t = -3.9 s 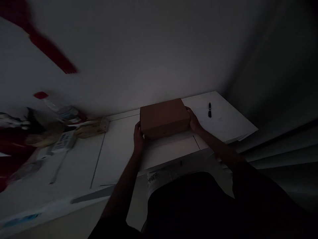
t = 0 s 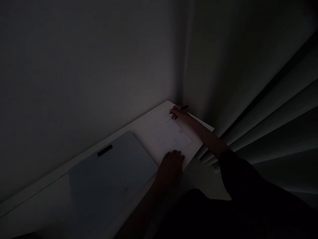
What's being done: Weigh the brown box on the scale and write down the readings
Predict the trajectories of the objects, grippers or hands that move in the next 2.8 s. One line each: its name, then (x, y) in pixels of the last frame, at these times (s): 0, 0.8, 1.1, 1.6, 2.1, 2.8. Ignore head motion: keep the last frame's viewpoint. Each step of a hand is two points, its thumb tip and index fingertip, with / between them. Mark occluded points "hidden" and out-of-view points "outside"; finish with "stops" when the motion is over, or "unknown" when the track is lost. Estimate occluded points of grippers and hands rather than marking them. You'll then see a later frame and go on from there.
black pen: hidden (178, 111) (178, 111) (178, 111) (172, 117) (171, 128)

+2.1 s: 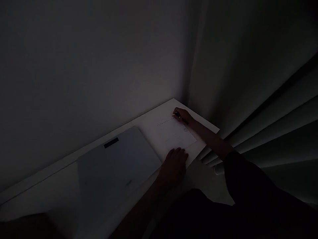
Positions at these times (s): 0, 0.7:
black pen: (178, 116) (176, 126)

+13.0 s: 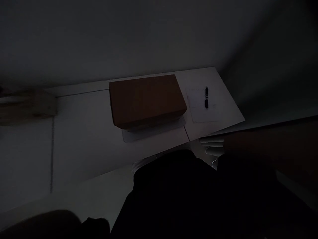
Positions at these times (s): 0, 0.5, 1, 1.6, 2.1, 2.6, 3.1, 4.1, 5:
brown cardboard box: (147, 102) (147, 102) (147, 102) (147, 102) (147, 102) (139, 110) (19, 167) (103, 120) (103, 120)
black pen: (207, 98) (207, 98) (207, 99) (206, 99) (206, 100) (207, 102) (207, 102) (207, 102) (218, 95)

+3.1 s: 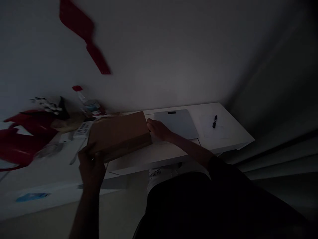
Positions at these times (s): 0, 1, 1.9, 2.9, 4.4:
black pen: (215, 121) (215, 121) (222, 117) (210, 112) (210, 114)
right hand: (147, 125)/(146, 128) (184, 121)/(182, 122) (218, 117)/(218, 120) (202, 110)/(204, 114) (204, 110)/(205, 112)

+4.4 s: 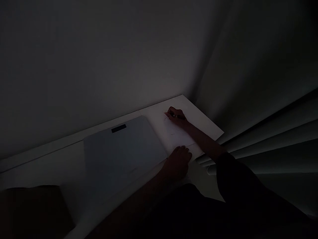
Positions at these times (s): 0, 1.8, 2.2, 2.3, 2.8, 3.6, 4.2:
brown cardboard box: (35, 212) (35, 212) outside outside (79, 166) (122, 140) (122, 141)
black pen: (175, 116) (172, 125) stops
right hand: (166, 113)/(169, 115) outside/(50, 195) outside/(6, 222) outside (97, 192)/(97, 155) (150, 145)/(146, 133) (152, 145)/(146, 134)

